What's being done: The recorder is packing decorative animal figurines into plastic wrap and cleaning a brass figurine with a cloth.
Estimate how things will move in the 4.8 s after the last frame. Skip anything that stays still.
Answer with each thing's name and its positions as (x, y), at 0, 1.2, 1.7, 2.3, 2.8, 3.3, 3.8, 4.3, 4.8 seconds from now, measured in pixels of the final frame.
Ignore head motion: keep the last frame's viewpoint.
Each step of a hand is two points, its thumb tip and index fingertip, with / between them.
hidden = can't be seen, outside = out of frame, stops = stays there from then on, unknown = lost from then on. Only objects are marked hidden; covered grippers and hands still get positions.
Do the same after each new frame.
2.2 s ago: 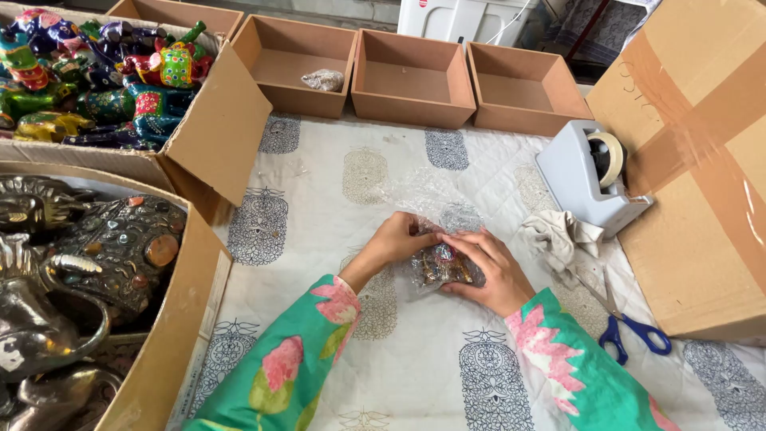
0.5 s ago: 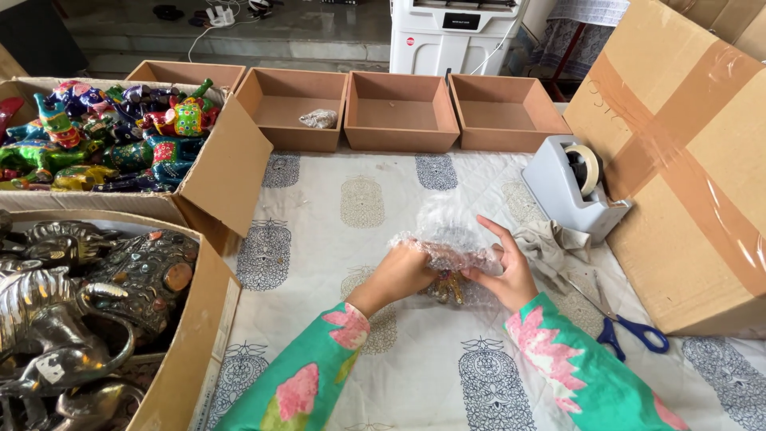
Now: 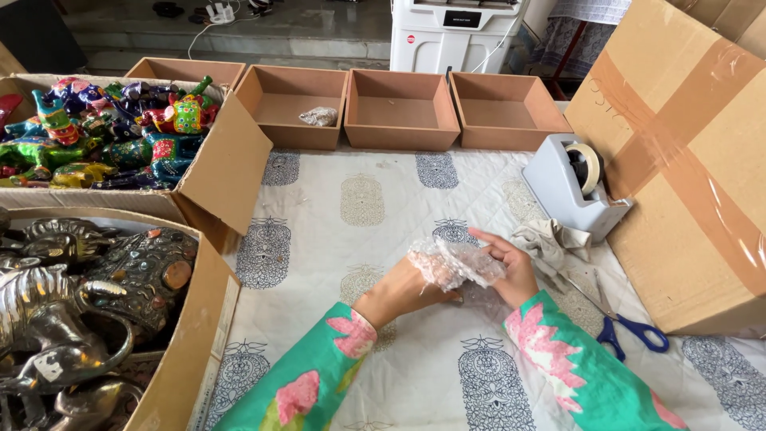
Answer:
left hand: (458, 298)/(471, 272) (428, 260)/(451, 245) (457, 277)/(446, 254) (440, 269)/(457, 254) (433, 274)/(458, 250) (432, 277)/(458, 252) (433, 259)/(444, 247) (437, 265)/(449, 247) (457, 285)/(451, 258)
right hand: (470, 270)/(469, 232) (465, 271)/(467, 247) (486, 259)/(480, 249) (471, 268)/(469, 244) (475, 267)/(473, 247) (485, 264)/(473, 250) (458, 291)/(463, 250) (479, 282)/(464, 261) (483, 258)/(473, 248)

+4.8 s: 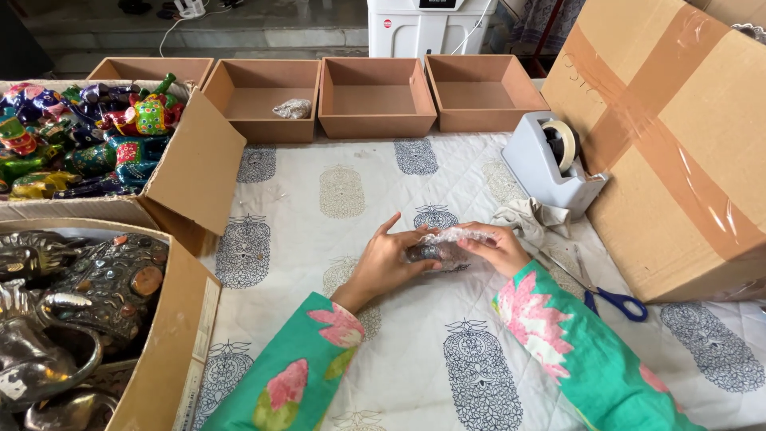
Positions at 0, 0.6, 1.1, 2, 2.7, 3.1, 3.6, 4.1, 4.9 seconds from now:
small painted figurine in bubble wrap: (439, 250) (431, 255) (435, 258) (452, 263) (462, 256) (451, 251) (435, 257) (439, 261) (442, 252)
left hand: (437, 271)/(431, 245) (408, 224)/(416, 225) (417, 222)/(424, 222) (430, 269)/(454, 244) (428, 279)/(453, 262) (432, 272)/(440, 221) (433, 272)/(430, 213) (429, 267)/(429, 243) (438, 265)/(433, 241)
right hand: (463, 242)/(454, 233) (466, 234)/(446, 226) (475, 229)/(467, 236) (477, 219)/(454, 223) (474, 221)/(453, 225) (475, 234)/(463, 228) (449, 263)/(438, 246) (443, 275)/(436, 251) (456, 249)/(447, 239)

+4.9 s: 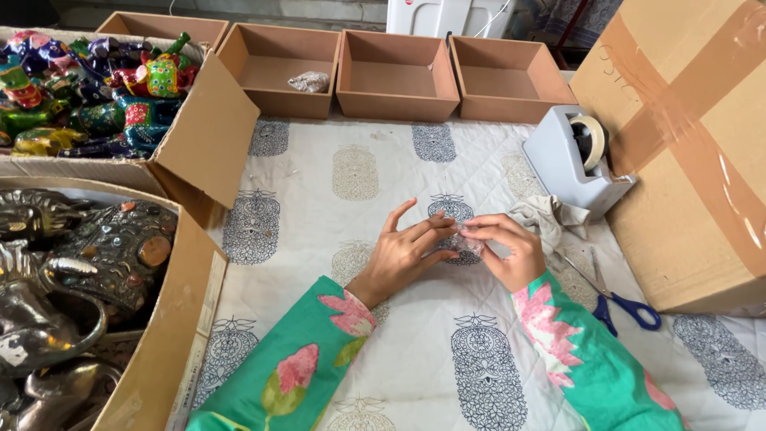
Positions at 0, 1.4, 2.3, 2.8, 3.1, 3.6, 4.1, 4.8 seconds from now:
small painted figurine in bubble wrap: (461, 243) (445, 233) (462, 232) (457, 233) stops
strip of clear tape: hidden hidden hidden hidden hidden hidden (607, 176) (623, 189)
left hand: (455, 257)/(452, 232) (452, 250)/(446, 212) (435, 252)/(461, 221) (436, 253)/(460, 226) (430, 249)/(458, 220) (432, 249)/(459, 221) stops
right hand: (475, 242)/(467, 230) (463, 244)/(462, 226) (608, 183)/(620, 176) (614, 167)/(620, 178) (611, 174)/(615, 179) (614, 169)/(618, 169) (611, 176)/(629, 164) (622, 198)/(646, 195)

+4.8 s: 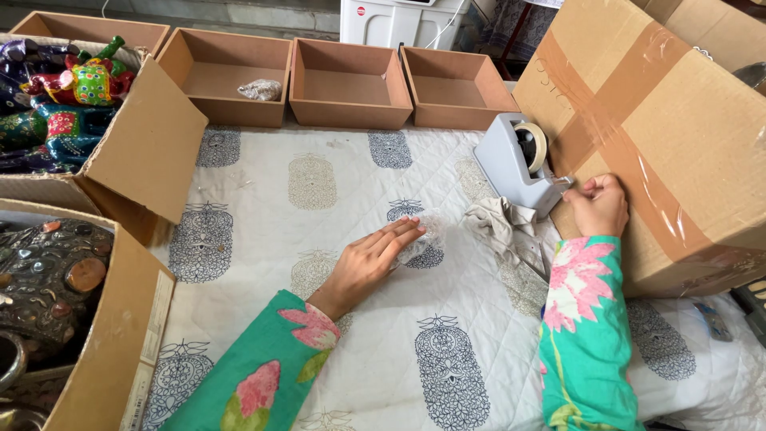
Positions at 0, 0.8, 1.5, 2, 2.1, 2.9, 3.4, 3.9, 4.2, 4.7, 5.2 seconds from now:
small painted figurine in bubble wrap: (415, 237) (416, 236) (405, 224) (404, 217) (404, 217) (395, 208) (395, 205) (391, 204) (394, 210) (396, 225) (388, 214)
strip of clear tape: (566, 186) (562, 192) (421, 220) (417, 219) (415, 219) (420, 219) (418, 217) (414, 217) (412, 222) hidden hidden
left hand: (392, 257)/(419, 228) (391, 251)/(417, 225) (389, 248)/(401, 214) (387, 242)/(401, 210) (389, 242)/(400, 210) (390, 229)/(383, 194) (384, 233)/(395, 199) (392, 236)/(403, 203) (391, 236)/(403, 203) (404, 235)/(381, 206) (403, 227)/(366, 200)
right hand: (566, 194)/(586, 191) (561, 199)/(586, 188) (431, 224)/(448, 218) (420, 223)/(443, 223) (419, 223)/(441, 226) (430, 228)/(446, 228) (428, 221)/(442, 221) (419, 221)/(433, 226) (415, 222)/(437, 229) (412, 217)/(424, 229) (421, 219)/(415, 214)

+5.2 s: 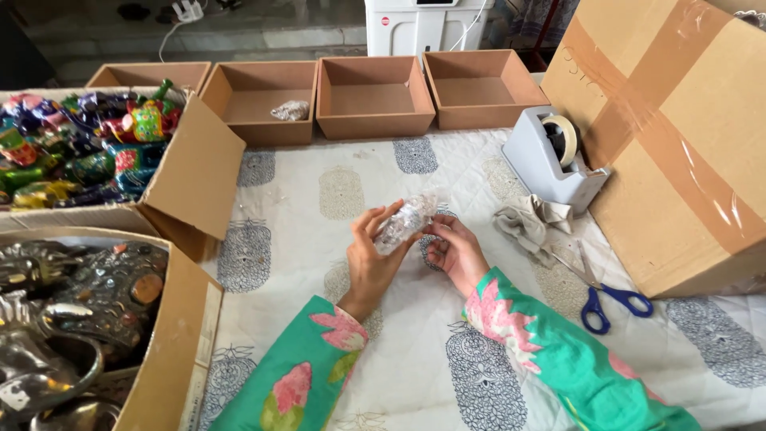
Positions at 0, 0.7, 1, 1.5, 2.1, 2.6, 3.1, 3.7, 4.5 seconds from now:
small painted figurine in bubble wrap: (406, 221) (438, 209) (411, 223) (418, 226) (414, 231) (417, 254) (422, 253) (413, 243) (422, 249)
left hand: (419, 234)/(381, 210) (414, 228)/(385, 188) (419, 232)/(414, 218) (417, 233)/(418, 221) (415, 222)/(383, 188) (420, 251)/(402, 219) (423, 264)/(401, 224) (430, 260)/(389, 206) (418, 233)/(401, 205)
right hand: (440, 224)/(435, 220) (464, 204)/(459, 196) (438, 224)/(430, 204) (437, 231)/(432, 212) (433, 235)/(430, 225) (434, 263)/(432, 251) (423, 268)/(442, 223) (434, 274)/(419, 208) (441, 232)/(436, 217)

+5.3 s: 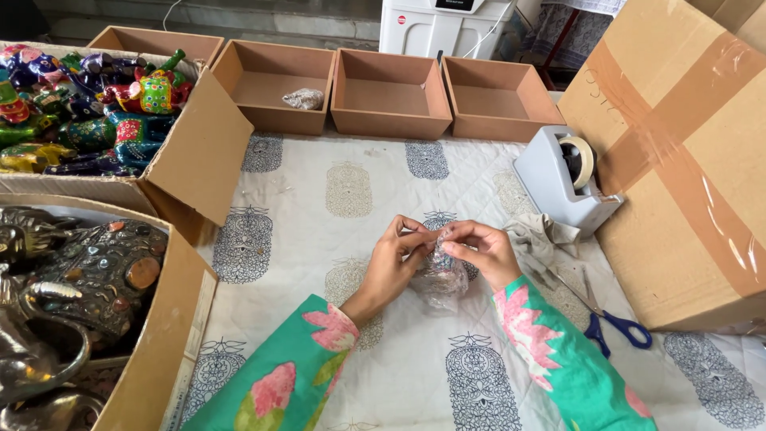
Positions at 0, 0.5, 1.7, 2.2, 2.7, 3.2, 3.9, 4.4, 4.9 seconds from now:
small painted figurine in bubble wrap: (438, 271) (439, 273) (433, 265) (435, 264) (439, 265) (432, 266) (435, 263) (439, 261) (438, 253)
left hand: (431, 248)/(441, 233) (419, 231)/(417, 198) (433, 242)/(431, 231) (431, 243)/(432, 237) (436, 255)/(438, 245) (424, 235)/(431, 232) (449, 267)/(440, 226) (443, 271)/(444, 234) (438, 265)/(443, 240)
right hand: (450, 249)/(449, 242) (453, 247)/(448, 241) (443, 258)/(444, 251) (446, 250)/(458, 222) (448, 248)/(445, 240) (446, 249)/(446, 246) (453, 245)/(452, 241) stops

